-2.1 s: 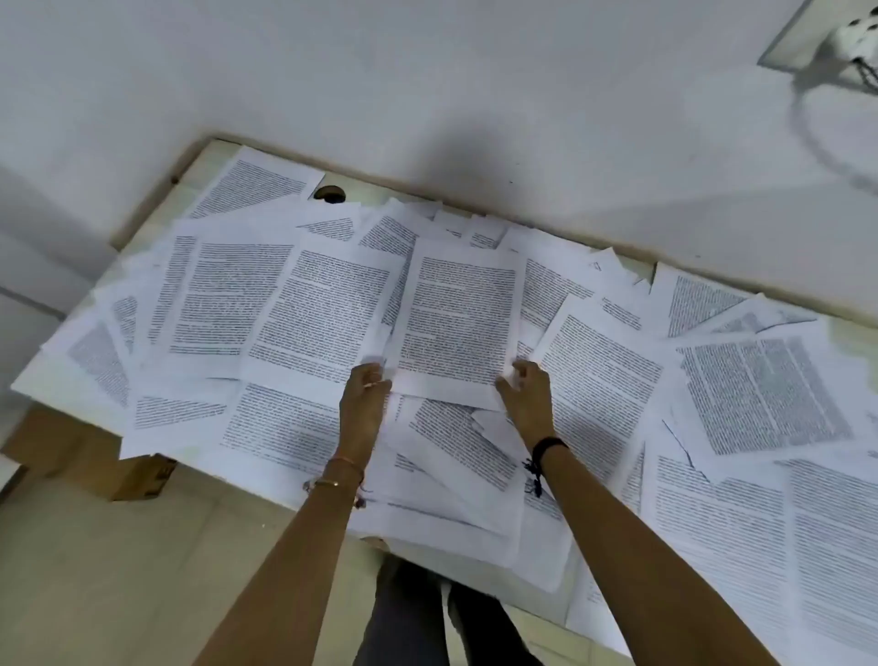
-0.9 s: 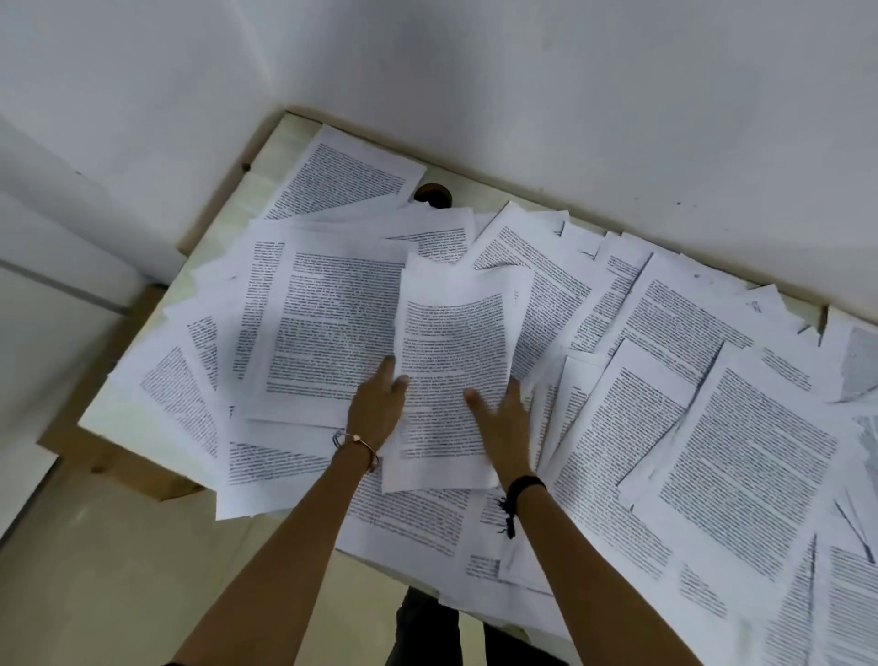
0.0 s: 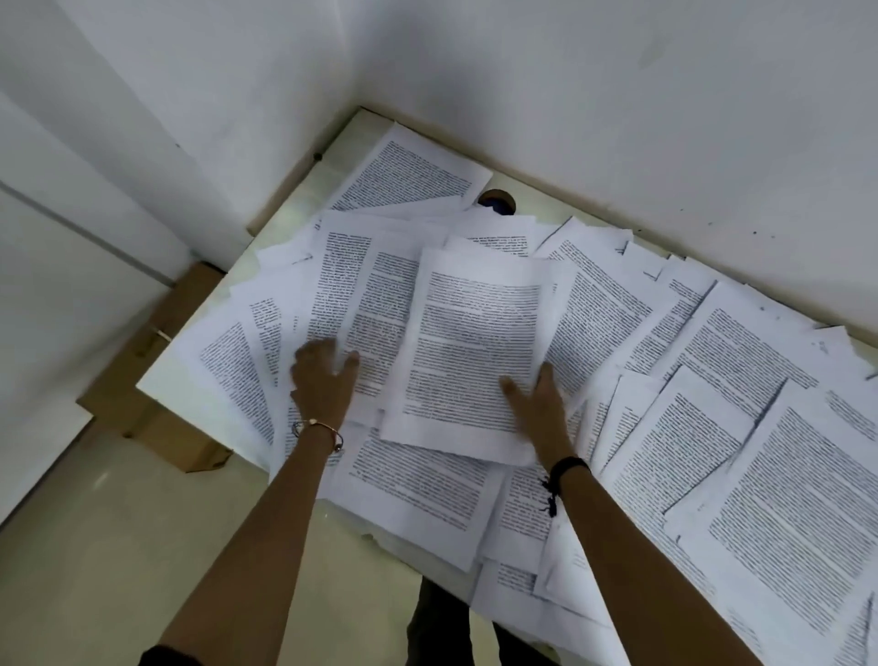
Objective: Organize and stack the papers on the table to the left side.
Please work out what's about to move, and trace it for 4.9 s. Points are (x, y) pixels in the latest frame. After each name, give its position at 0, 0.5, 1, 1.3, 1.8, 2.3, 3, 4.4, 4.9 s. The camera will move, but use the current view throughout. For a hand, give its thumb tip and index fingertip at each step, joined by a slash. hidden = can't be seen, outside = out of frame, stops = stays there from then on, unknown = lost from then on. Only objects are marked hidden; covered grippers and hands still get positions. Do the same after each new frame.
first bunch of printed papers: (471, 350) (419, 335) (402, 317) (392, 312) (383, 294) (419, 302) (440, 343) (510, 353) (506, 372)
left hand: (358, 353)/(329, 338) (335, 338)/(312, 325) (357, 334)/(341, 328) (353, 349)/(343, 321) (331, 320)/(323, 295) (375, 326)/(375, 302) (401, 374)/(377, 355) (390, 308)/(379, 296) (408, 341)/(407, 310)
right hand: (498, 372)/(536, 359) (477, 358)/(498, 322) (461, 353)/(492, 318) (455, 352)/(488, 326) (440, 311)/(423, 314) (470, 332)/(463, 321) (519, 363)/(524, 348) (614, 411)/(616, 398) (610, 379)/(593, 374)

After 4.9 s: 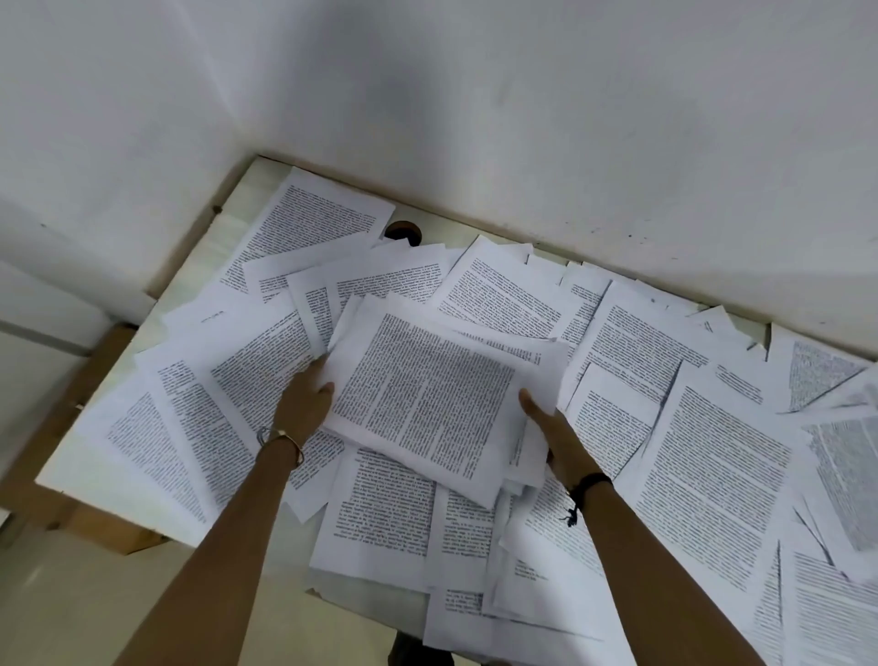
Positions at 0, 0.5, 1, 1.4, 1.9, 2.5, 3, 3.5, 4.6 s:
first bunch of printed papers: (428, 398) (441, 366) (407, 376) (414, 405) (295, 439) (3, 530) (44, 514) (212, 452) (214, 521)
second bunch of printed papers: (254, 378) (254, 378) (254, 378) (254, 378) (254, 378) (268, 391) (276, 357) (306, 288) (285, 386)
left hand: (328, 383)/(325, 352) (327, 353)/(338, 369) (376, 394)/(350, 394) (371, 433)/(346, 401) (234, 458)/(215, 427) outside outside (158, 478)/(115, 452) (245, 400)/(251, 397)
right hand: (521, 391)/(510, 387) (487, 413)/(488, 403) (493, 385)/(500, 380) (470, 395)/(483, 388) (377, 435)/(364, 434) (214, 522)/(236, 430) (322, 416)/(307, 398) (338, 381)/(342, 369) (347, 404)/(368, 355)

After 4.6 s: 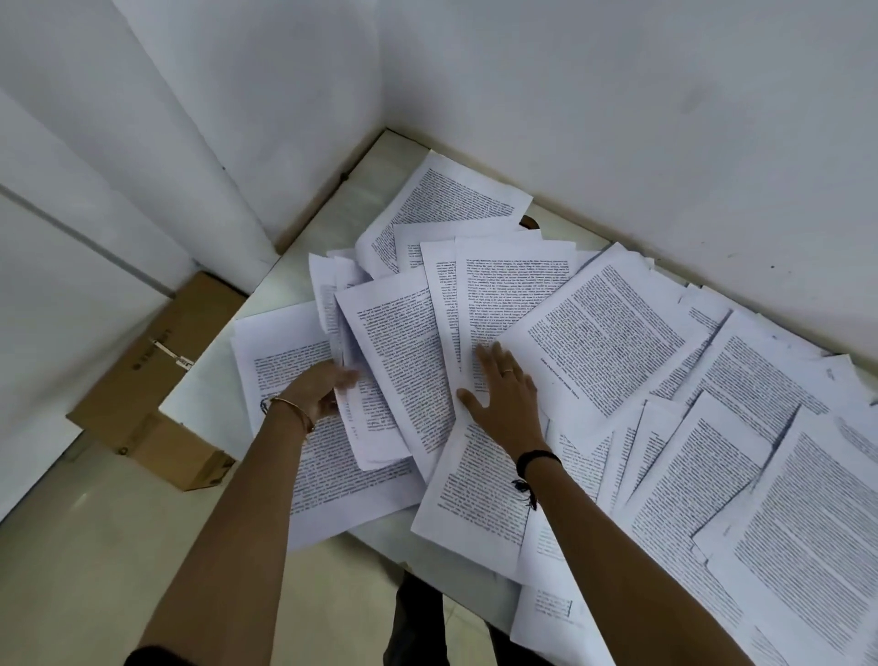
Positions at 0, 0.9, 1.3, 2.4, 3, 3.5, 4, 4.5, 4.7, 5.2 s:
second bunch of printed papers: (391, 360) (356, 312) (393, 347) (518, 416) (416, 394) (425, 391) (335, 379) (337, 375) (342, 383) (354, 379)
printed sheet with footer line: (604, 341) (604, 341) (604, 341) (604, 341) (599, 312) (425, 412) hidden hidden hidden hidden
small sheaf of printed papers: (505, 302) (505, 302) (505, 302) (505, 302) (505, 302) (505, 302) (491, 324) (437, 314) stops
left hand: (363, 368)/(362, 366) (309, 322)/(306, 305) (336, 361)/(341, 345) (483, 410)/(475, 387) (382, 397)/(369, 379) (415, 370)/(401, 365) (299, 392)/(271, 368) (296, 392)/(273, 367) (301, 393)/(286, 368) (311, 387)/(297, 365)
right hand: (459, 389)/(483, 344) (497, 422)/(490, 365) (540, 311)/(491, 337) (585, 408)/(584, 402) (598, 374)/(605, 364) (485, 420)/(489, 385) (520, 340)/(559, 319) (451, 352)/(499, 304) (465, 329)/(527, 289) (450, 324)/(482, 320)

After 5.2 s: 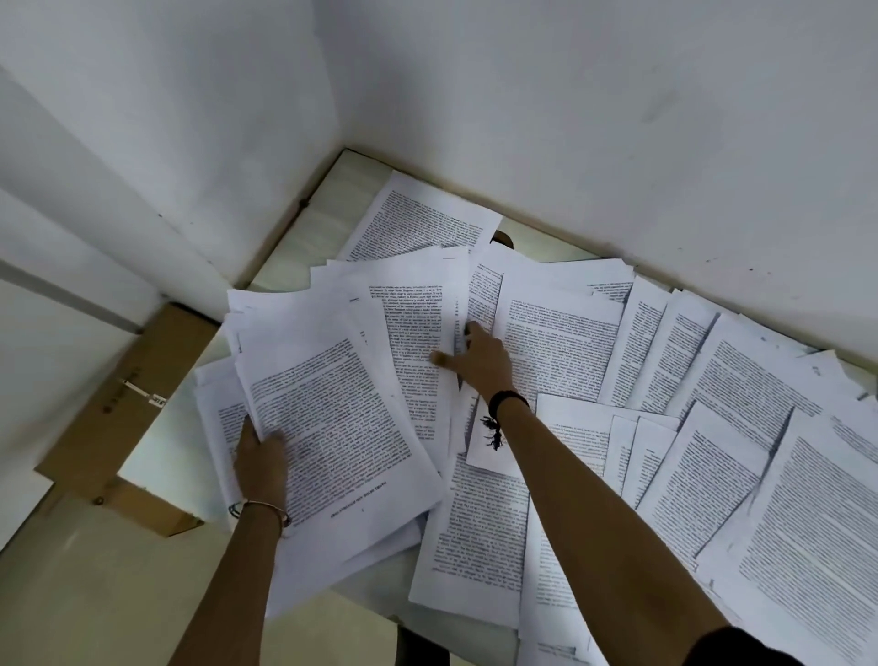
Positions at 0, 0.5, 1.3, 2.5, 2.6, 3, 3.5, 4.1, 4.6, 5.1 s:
second bunch of printed papers: (329, 419) (350, 410) (402, 378) (490, 421) (501, 431) (532, 438) (510, 426) (465, 414) (485, 439) (502, 488)
small sheaf of printed papers: (409, 343) (495, 284) hidden hidden hidden hidden hidden hidden hidden hidden
left hand: (282, 435)/(267, 410) (301, 429)/(287, 402) (327, 372)/(336, 351) (513, 479)/(512, 459) (494, 476)/(491, 464) (418, 405)/(414, 410) (426, 427)/(415, 412) (435, 455)/(418, 436) (441, 487)/(425, 448) (442, 410)/(415, 394)
right hand: (425, 354)/(460, 347) (533, 305)/(534, 303) (464, 376)/(486, 342) (565, 479)/(562, 449) (587, 484)/(586, 450) (657, 444)/(640, 440) (594, 439)/(595, 440) (559, 437)/(564, 420) (543, 433)/(543, 435) (564, 415)/(567, 400)

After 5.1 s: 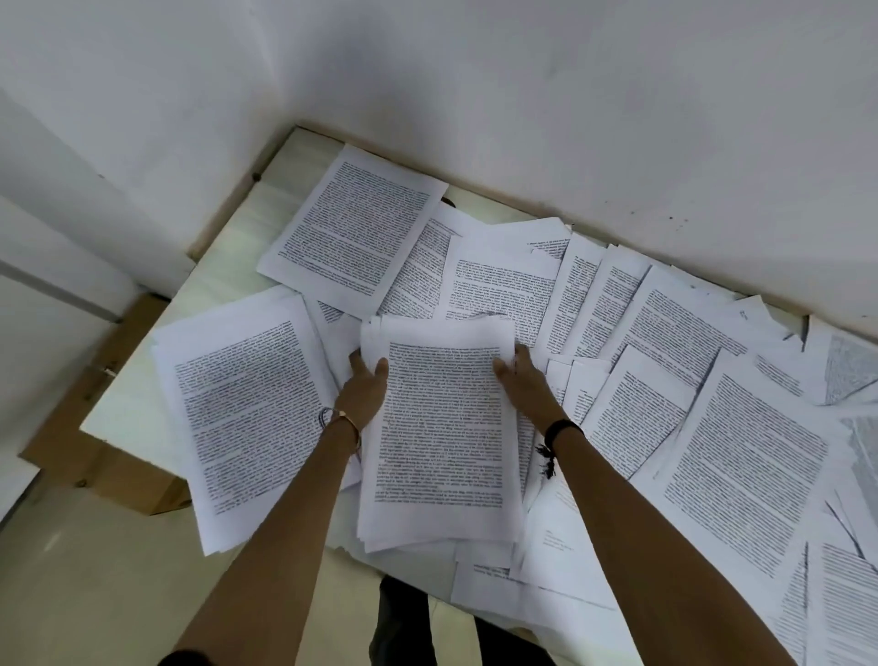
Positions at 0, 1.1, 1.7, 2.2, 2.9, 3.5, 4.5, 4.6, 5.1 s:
second bunch of printed papers: (440, 428) (433, 404) (398, 377) (241, 405) (231, 400) (249, 385) (245, 375) stops
third bunch of printed papers: (354, 229) (354, 229) (354, 229) (354, 229) (354, 229) (354, 229) (380, 234) (381, 230) (422, 284)
left hand: (382, 357)/(360, 347) (360, 338)/(338, 329) (355, 388)/(344, 372) (192, 436)/(176, 419) (193, 428)/(164, 410) (202, 417)/(173, 383) (311, 235)/(313, 246) (317, 258)/(317, 258) (352, 266)/(335, 275)
right hand: (495, 357)/(503, 347) (487, 335)/(480, 309) (451, 348)/(450, 327) (320, 410)/(327, 377) (337, 388)/(336, 357) (410, 362)/(412, 332) (374, 338)/(405, 333) (392, 299)/(402, 320) (481, 315)/(480, 324)

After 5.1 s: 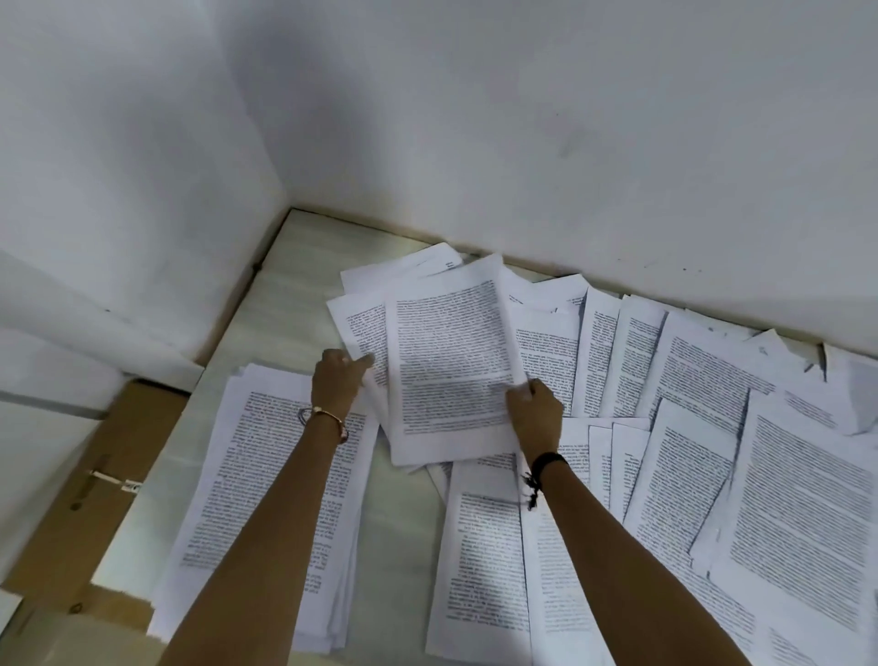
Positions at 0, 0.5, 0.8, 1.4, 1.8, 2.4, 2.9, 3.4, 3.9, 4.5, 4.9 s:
third bunch of printed papers: (446, 360) (490, 355) (504, 357) (519, 358) (419, 333) (396, 313) (506, 426) (501, 436) (490, 422) (487, 437) (490, 442)
left hand: (375, 356)/(357, 365) (410, 333)/(417, 353) (484, 336)/(459, 334) (489, 380)/(484, 356) (391, 352)/(375, 334) (365, 353)/(379, 333) (451, 447)/(444, 434) (430, 438)/(428, 410) (447, 386)/(424, 382) (465, 417)/(451, 415) (437, 438)/(419, 441)
right hand: (517, 391)/(520, 403) (553, 419)/(549, 400) (551, 427)/(573, 387) (585, 414)/(594, 389) (559, 432)/(554, 408) (508, 385)/(477, 377) (605, 463)/(608, 428) (637, 439)/(623, 413) (587, 397)/(589, 364) (580, 426)/(566, 399) (600, 449)/(586, 436)

